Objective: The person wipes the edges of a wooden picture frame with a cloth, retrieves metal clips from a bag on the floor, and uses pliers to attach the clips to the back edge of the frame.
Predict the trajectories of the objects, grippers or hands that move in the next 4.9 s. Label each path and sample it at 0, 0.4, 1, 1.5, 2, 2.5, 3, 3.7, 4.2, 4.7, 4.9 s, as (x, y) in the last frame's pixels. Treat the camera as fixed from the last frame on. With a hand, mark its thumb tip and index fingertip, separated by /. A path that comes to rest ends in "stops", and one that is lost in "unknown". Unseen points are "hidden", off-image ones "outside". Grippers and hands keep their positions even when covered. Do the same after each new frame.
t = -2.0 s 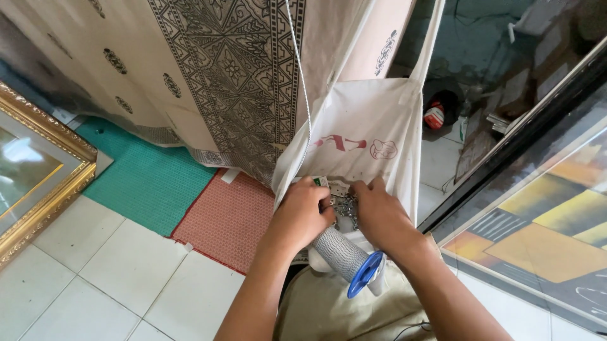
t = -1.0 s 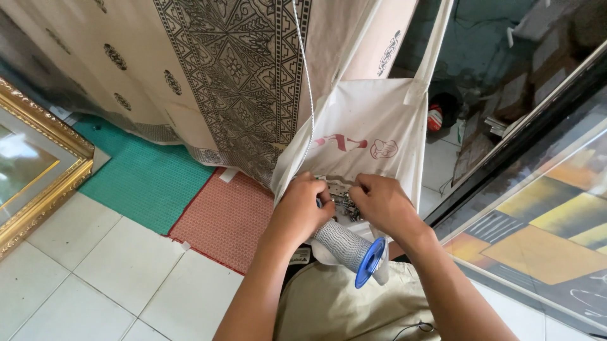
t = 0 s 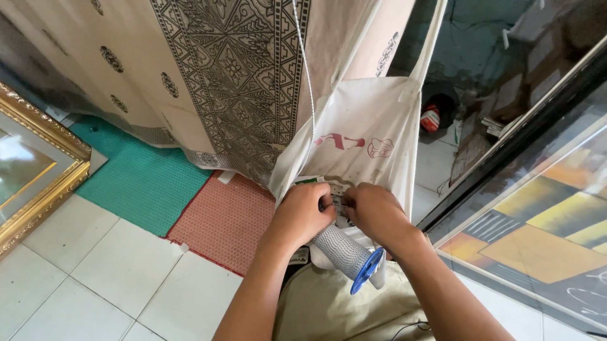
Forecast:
blue spool of white cord: (343, 252) (348, 248) (347, 249) (346, 250) (344, 248) (349, 243) (348, 243) (349, 232) (351, 228) (361, 230) (361, 228)
left hand: (333, 211)/(324, 214) (335, 209)/(326, 213) (334, 209)/(324, 214) (334, 210)/(326, 214) (336, 209)/(330, 208) (333, 204)/(326, 202) (337, 203)/(331, 200) (336, 191)/(329, 188) (329, 177)/(324, 176) (340, 190)/(333, 188) (336, 192)/(329, 190)
right hand: (349, 211)/(348, 207) (359, 190)/(356, 181) (342, 194)/(343, 192) (350, 203)/(349, 201) (375, 155)/(375, 179) (357, 185)/(350, 188) (359, 202)/(357, 199) (360, 205)/(360, 202) (365, 211)/(369, 209) (378, 208)/(385, 208) (365, 208)/(372, 205)

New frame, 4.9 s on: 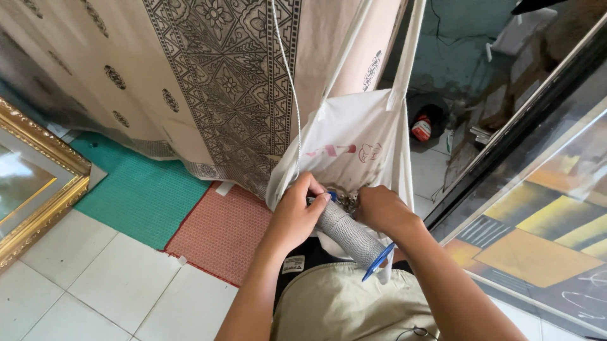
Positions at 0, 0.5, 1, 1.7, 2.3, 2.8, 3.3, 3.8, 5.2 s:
white cloth tote bag: (346, 166) (345, 166) (358, 163) (366, 155) (364, 153) (362, 148) (337, 137) stops
blue spool of white cord: (351, 233) (345, 231) (363, 210) (364, 218) (363, 209) (358, 211) (366, 247) (366, 247) hidden
small metal hanger clip: hidden hidden hidden (357, 182) (356, 178) (360, 162) (364, 172) (401, 201) hidden
left hand: (326, 199)/(320, 197) (322, 198)/(316, 196) (324, 174)/(318, 173) (356, 179)/(354, 177) (347, 183)/(347, 182) (342, 170)/(341, 171) (359, 163)/(367, 161) (365, 180)/(401, 180) unknown
right hand: (357, 214)/(364, 211) (342, 199)/(345, 195) (373, 171)/(372, 181) (359, 183)/(354, 190) (360, 174)/(355, 175) (369, 162)/(361, 172) (373, 164)/(368, 182) (435, 180)/(410, 165) unknown

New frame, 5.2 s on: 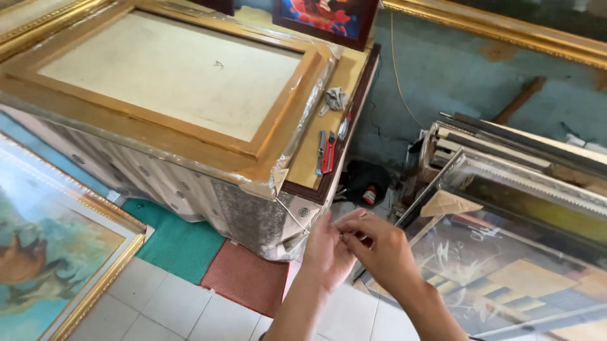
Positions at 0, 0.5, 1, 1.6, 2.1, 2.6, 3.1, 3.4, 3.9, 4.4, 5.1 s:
small metal hanger clip: hidden hidden (256, 134) (276, 113) (280, 106) (280, 115) (280, 111) (278, 109) (298, 112) (301, 116) (302, 115)
left hand: (326, 210)/(363, 212) (260, 171)/(294, 173) (257, 125)/(272, 123) (277, 122)/(276, 124) (254, 107)/(253, 109) (274, 115)/(273, 117) (260, 106)/(262, 101) (263, 111)/(276, 111) (270, 124)/(293, 118) (271, 131)/(295, 121) (263, 130)/(296, 122)
right hand: (347, 238)/(339, 229) (269, 196)/(265, 187) (264, 142)/(266, 136) (275, 113)/(278, 113) (278, 106)/(277, 110) (280, 111)/(286, 115) (278, 111)/(282, 113) (279, 109)/(278, 115) (300, 112)/(296, 116) (305, 117)/(301, 121) (304, 114)/(303, 122)

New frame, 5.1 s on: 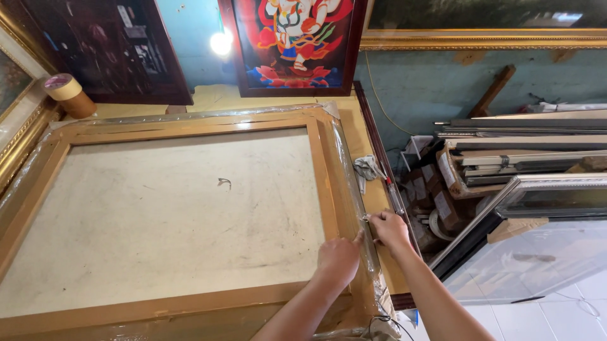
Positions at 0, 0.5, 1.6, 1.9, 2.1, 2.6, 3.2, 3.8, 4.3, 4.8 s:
small metal hanger clip: (366, 218) (358, 213) (355, 217) (335, 221) (331, 225) (329, 224) (328, 223) (315, 231) (315, 232) (320, 238)
screwdriver with red and clear handle: (393, 190) (393, 190) (393, 190) (393, 190) (393, 190) (393, 190) (393, 190) (393, 193) (365, 215) (330, 235)
left hand: (337, 258)/(364, 228) (343, 253)/(361, 231) (341, 255)/(359, 237) (313, 235)/(316, 230) (308, 237)/(308, 228) (322, 234)/(324, 225) (332, 232)/(333, 228) (301, 226)/(315, 210) (301, 225)/(316, 211) (308, 226)/(325, 217)
right hand: (368, 216)/(368, 223) (357, 212)/(357, 218) (353, 218)/(356, 218) (337, 217)/(339, 227) (331, 226)/(337, 235) (339, 200)/(349, 227) (400, 212)/(389, 217) (393, 205)/(399, 202) (356, 239)/(352, 221) (325, 242)/(326, 233)

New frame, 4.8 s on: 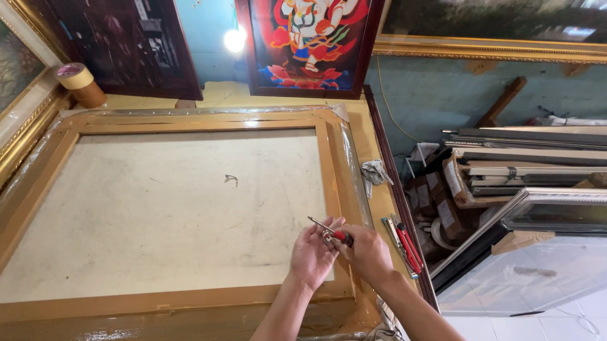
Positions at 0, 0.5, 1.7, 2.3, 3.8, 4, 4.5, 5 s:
small metal hanger clip: (328, 238) (335, 226) hidden (368, 218) (362, 211) (364, 218) stops
screwdriver with red and clear handle: (339, 235) (353, 219) (343, 215) (379, 206) (403, 229) (401, 231) (398, 224) (389, 218)
left hand: (317, 225)/(334, 218) (337, 223)/(347, 225) (311, 222)/(318, 225) (316, 224)/(322, 226) (358, 207)/(367, 206) (359, 215)/(368, 216) (370, 228)/(370, 219) (366, 229)/(365, 218)
right hand: (333, 242)/(334, 233) (336, 233)/(341, 231) (334, 225)/(345, 230) (367, 217)/(375, 214) (411, 240)/(413, 225) (411, 240)/(412, 229) (412, 234)/(405, 223) (397, 224)/(390, 220)

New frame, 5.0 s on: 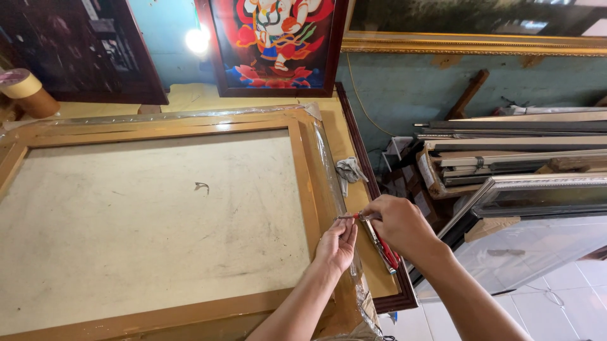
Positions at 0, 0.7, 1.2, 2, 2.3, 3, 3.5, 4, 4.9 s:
screwdriver with red and clear handle: (363, 216) (355, 214) (354, 208) (352, 212) (351, 210) (353, 213) (352, 210) (356, 209) (352, 213)
left hand: (344, 227)/(342, 216) (346, 232)/(346, 222) (339, 239)/(338, 239) (334, 249)/(337, 230) stops
right hand: (372, 221)/(365, 217) (363, 214)/(358, 217) (341, 183)/(374, 198) (348, 208)/(364, 200) (357, 210)/(358, 215) (355, 209)/(354, 213) (358, 202)/(356, 203) (356, 204)/(351, 205) (346, 208)/(369, 207)

